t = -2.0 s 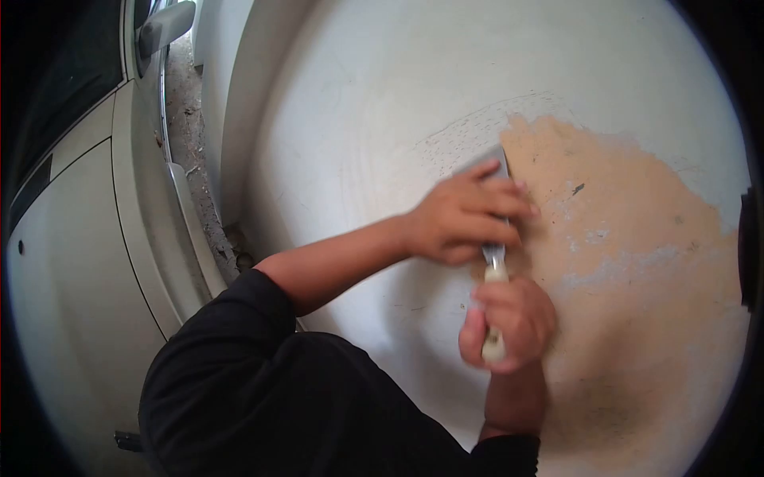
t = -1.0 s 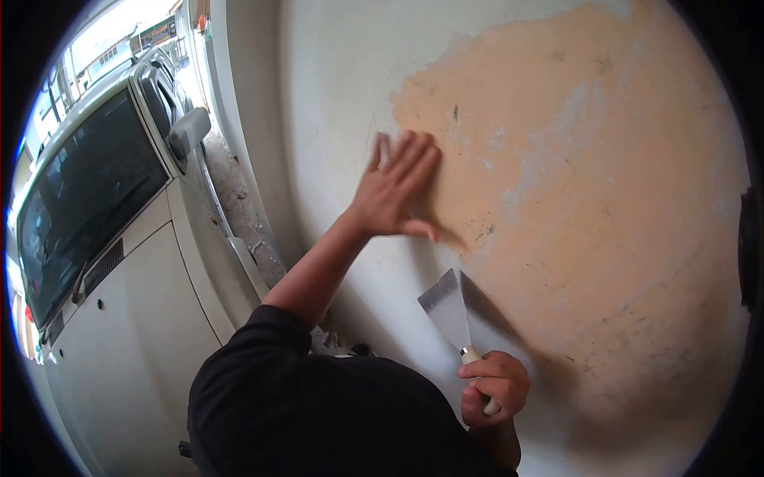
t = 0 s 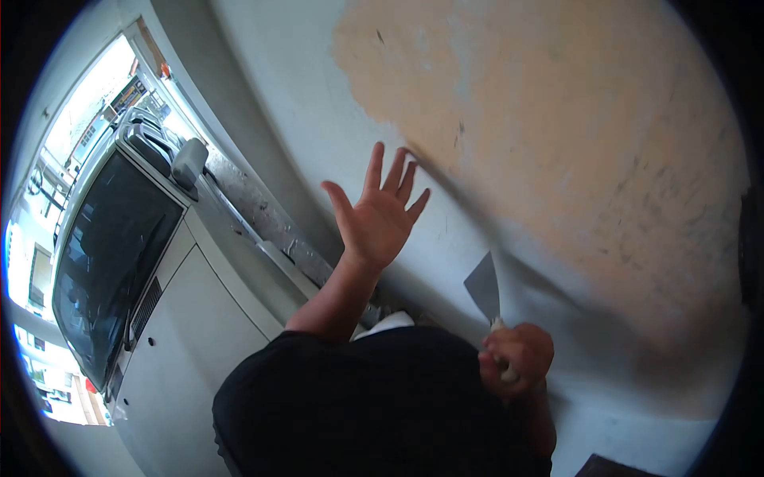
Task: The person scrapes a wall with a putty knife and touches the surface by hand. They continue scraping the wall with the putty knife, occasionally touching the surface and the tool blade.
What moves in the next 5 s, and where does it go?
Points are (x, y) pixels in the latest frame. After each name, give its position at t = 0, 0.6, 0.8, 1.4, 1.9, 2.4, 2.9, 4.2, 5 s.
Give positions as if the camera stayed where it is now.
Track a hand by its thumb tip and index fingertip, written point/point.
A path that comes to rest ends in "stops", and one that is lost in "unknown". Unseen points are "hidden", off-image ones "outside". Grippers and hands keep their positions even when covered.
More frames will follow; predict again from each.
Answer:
putty knife with cream handle: (492, 309) (442, 327) (454, 281) (463, 285) (469, 284) (486, 259) (447, 266) (400, 103) (408, 109)
left hand: (316, 182)/(384, 144) (354, 220)/(412, 197) (412, 275)/(416, 272) (445, 252)/(456, 243) (361, 150)/(373, 162) (387, 217)/(390, 205) (430, 244)/(416, 233) (407, 92)/(406, 80) (408, 98)/(414, 98)
right hand: (475, 352)/(490, 351) (431, 315)/(419, 287) (429, 334)/(430, 325) (459, 323)/(472, 295) (478, 316)/(480, 297) (488, 294)/(502, 266) (472, 283)/(484, 247) (391, 142)/(375, 109) (392, 153)/(389, 126)

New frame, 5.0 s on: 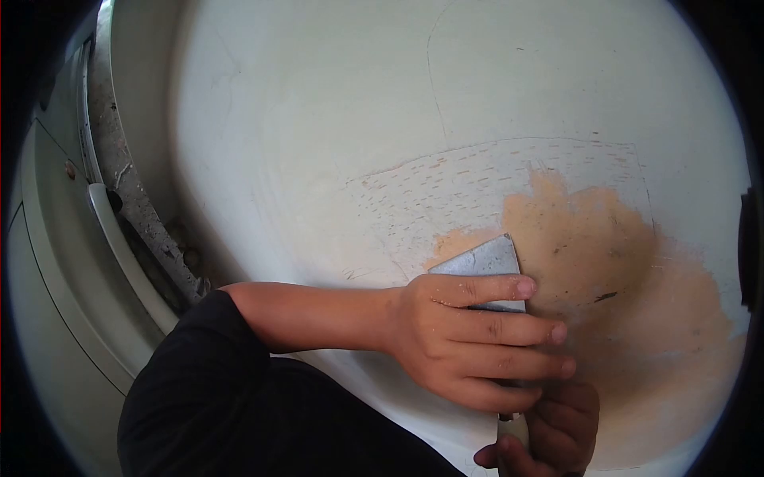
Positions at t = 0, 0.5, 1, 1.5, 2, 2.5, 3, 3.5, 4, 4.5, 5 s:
putty knife with cream handle: (510, 385) (511, 377) (513, 371) (505, 376) (504, 378) (506, 373) (514, 361) (491, 370) (499, 371) (500, 356) (479, 376)
left hand: (520, 375)/(525, 382) (520, 369)/(522, 376) (524, 353)/(526, 369) (515, 363)/(512, 376) (518, 364)/(517, 378) (515, 365)/(510, 372) (524, 355)/(518, 362) (505, 354)/(500, 364) (509, 330)/(524, 334) (511, 334)/(536, 321) (491, 327)/(517, 329)
right hand: (490, 462)/(504, 440) (486, 459)/(505, 435) (486, 460)/(516, 439) (468, 460)/(494, 441) (470, 463)/(491, 447) (472, 456)/(502, 438) (484, 441)/(513, 429) (455, 452)/(476, 450) (478, 446)/(502, 436) (460, 419)/(502, 387) (434, 448)/(477, 423)

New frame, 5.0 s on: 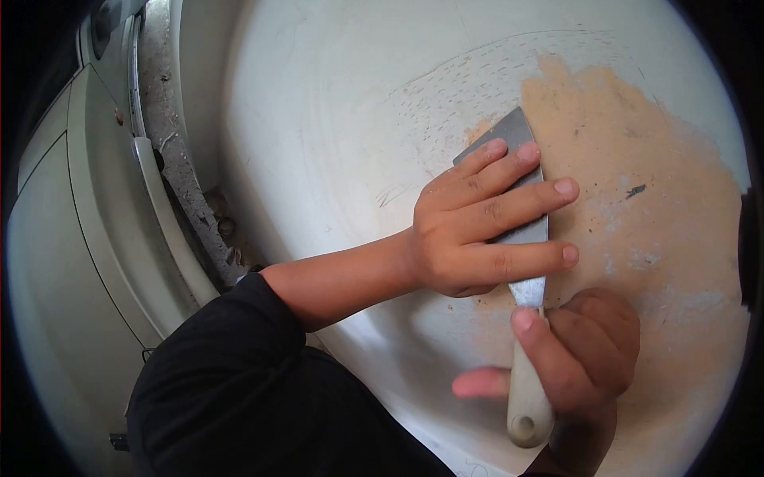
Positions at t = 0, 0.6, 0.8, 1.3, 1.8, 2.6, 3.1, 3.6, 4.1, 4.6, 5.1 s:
putty knife with cream handle: (526, 284) (521, 289) (512, 269) (512, 276) (509, 275) (510, 266) (504, 265) (504, 268) (501, 275) (499, 277) (502, 247)
left hand: (536, 243)/(562, 238) (535, 249)/(529, 250) (528, 233)/(526, 224) (531, 221)/(538, 231) (523, 226)/(532, 223) (530, 233)/(533, 214) (523, 236)/(532, 218) (520, 238)/(530, 220) (517, 246)/(530, 229) (516, 238)/(532, 226) (513, 214)/(526, 203)
right hand: (470, 380)/(529, 326) (473, 405)/(516, 388) (480, 366)/(512, 370) (475, 370)/(507, 367) (481, 367)/(514, 372) (480, 369)/(517, 379) (484, 357)/(517, 372) (482, 365)/(519, 377) (479, 365)/(514, 374) (476, 368)/(514, 378) (484, 343)/(518, 355)

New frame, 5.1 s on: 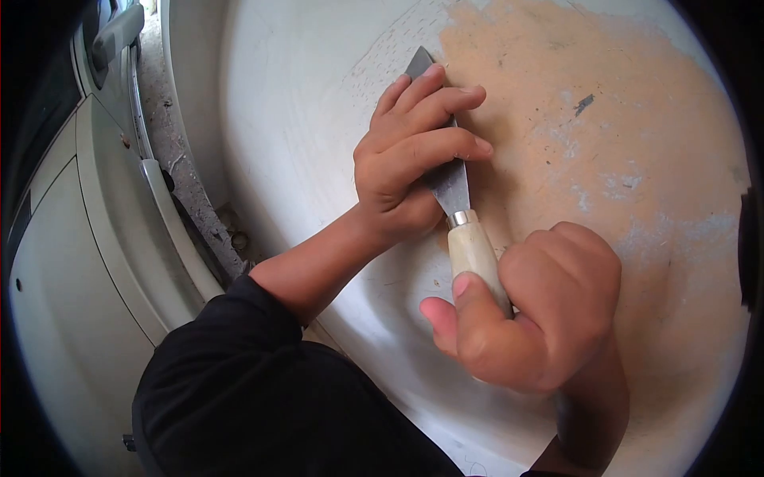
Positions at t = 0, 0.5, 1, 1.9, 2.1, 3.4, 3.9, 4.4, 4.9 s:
putty knife with cream handle: (454, 194) (460, 216) (459, 204) (453, 217) (454, 215) (450, 192) (456, 194) (453, 185) (452, 187)
left hand: (473, 168)/(479, 151) (481, 182)/(492, 169) (484, 177)/(489, 161) (472, 175)/(482, 174) (471, 177)/(482, 175) (456, 154)/(477, 150) (460, 152)/(482, 149) (450, 145)/(478, 144) (452, 152)/(475, 145)
right hand: (447, 298)/(481, 306) (451, 319)/(486, 329) (442, 307)/(482, 318) (441, 305)/(484, 321) (448, 307)/(485, 327) (464, 276)/(484, 311) (457, 290)/(487, 319) (459, 281)/(479, 309) (467, 288)/(482, 317)

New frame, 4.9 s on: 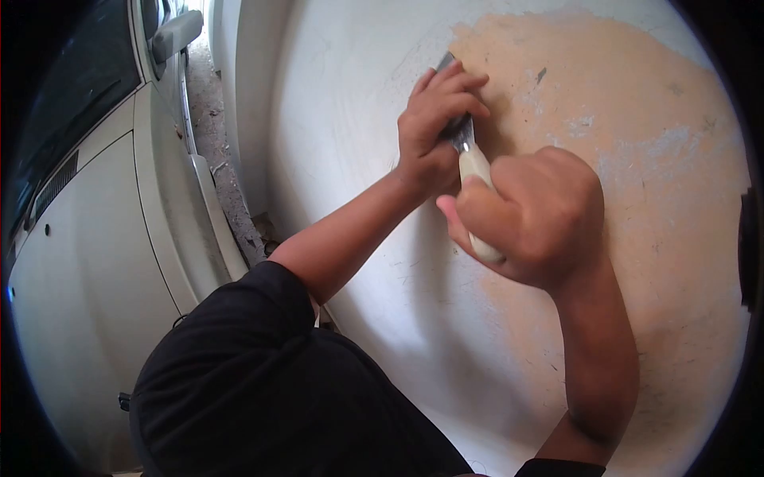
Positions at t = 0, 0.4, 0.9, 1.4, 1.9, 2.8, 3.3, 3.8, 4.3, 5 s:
putty knife with cream handle: (462, 136) (466, 138) (463, 129) (470, 145) (476, 161) (470, 146) (473, 157) (454, 129) (454, 155) (415, 282)
left hand: (466, 127)/(480, 116) (466, 125)/(482, 116) (467, 123)/(481, 111) (469, 134)/(483, 120) (469, 135)/(497, 145) (471, 135)/(491, 128) (464, 148)/(497, 134) (418, 210)/(434, 191) (353, 203)/(344, 192) (360, 190)/(378, 160)
right hand: (475, 198)/(488, 216) (476, 198)/(495, 215) (473, 189)/(492, 203) (463, 214)/(486, 186) (465, 216)/(491, 215) (455, 203)/(482, 189) (472, 216)/(496, 221) (473, 202)/(485, 219) (422, 222)/(437, 235) (417, 323)/(436, 321)

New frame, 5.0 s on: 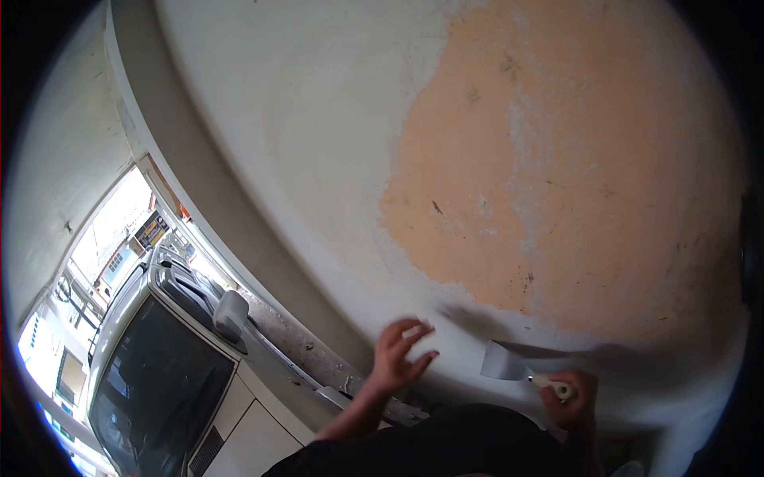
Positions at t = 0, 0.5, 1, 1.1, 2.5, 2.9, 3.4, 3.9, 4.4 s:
putty knife with cream handle: (518, 371) (550, 359) (562, 322) (562, 306) (501, 204) (505, 201) (503, 202) (505, 201) (506, 209)
left hand: (437, 350)/(429, 327) (457, 281)/(412, 208) (436, 259)/(422, 219) (449, 277)/(446, 240) (496, 151)/(480, 111) (499, 154)/(471, 113) (486, 142)/(470, 108) (486, 140)/(473, 109) (491, 154)/(465, 111)
right hand: (541, 393)/(553, 381) (584, 378)/(598, 363) (576, 391)/(618, 342) (571, 388)/(615, 337) (518, 327)/(522, 294) (526, 331)/(535, 295) (513, 348)/(530, 296) (518, 320)/(521, 278) (530, 348)/(542, 302)

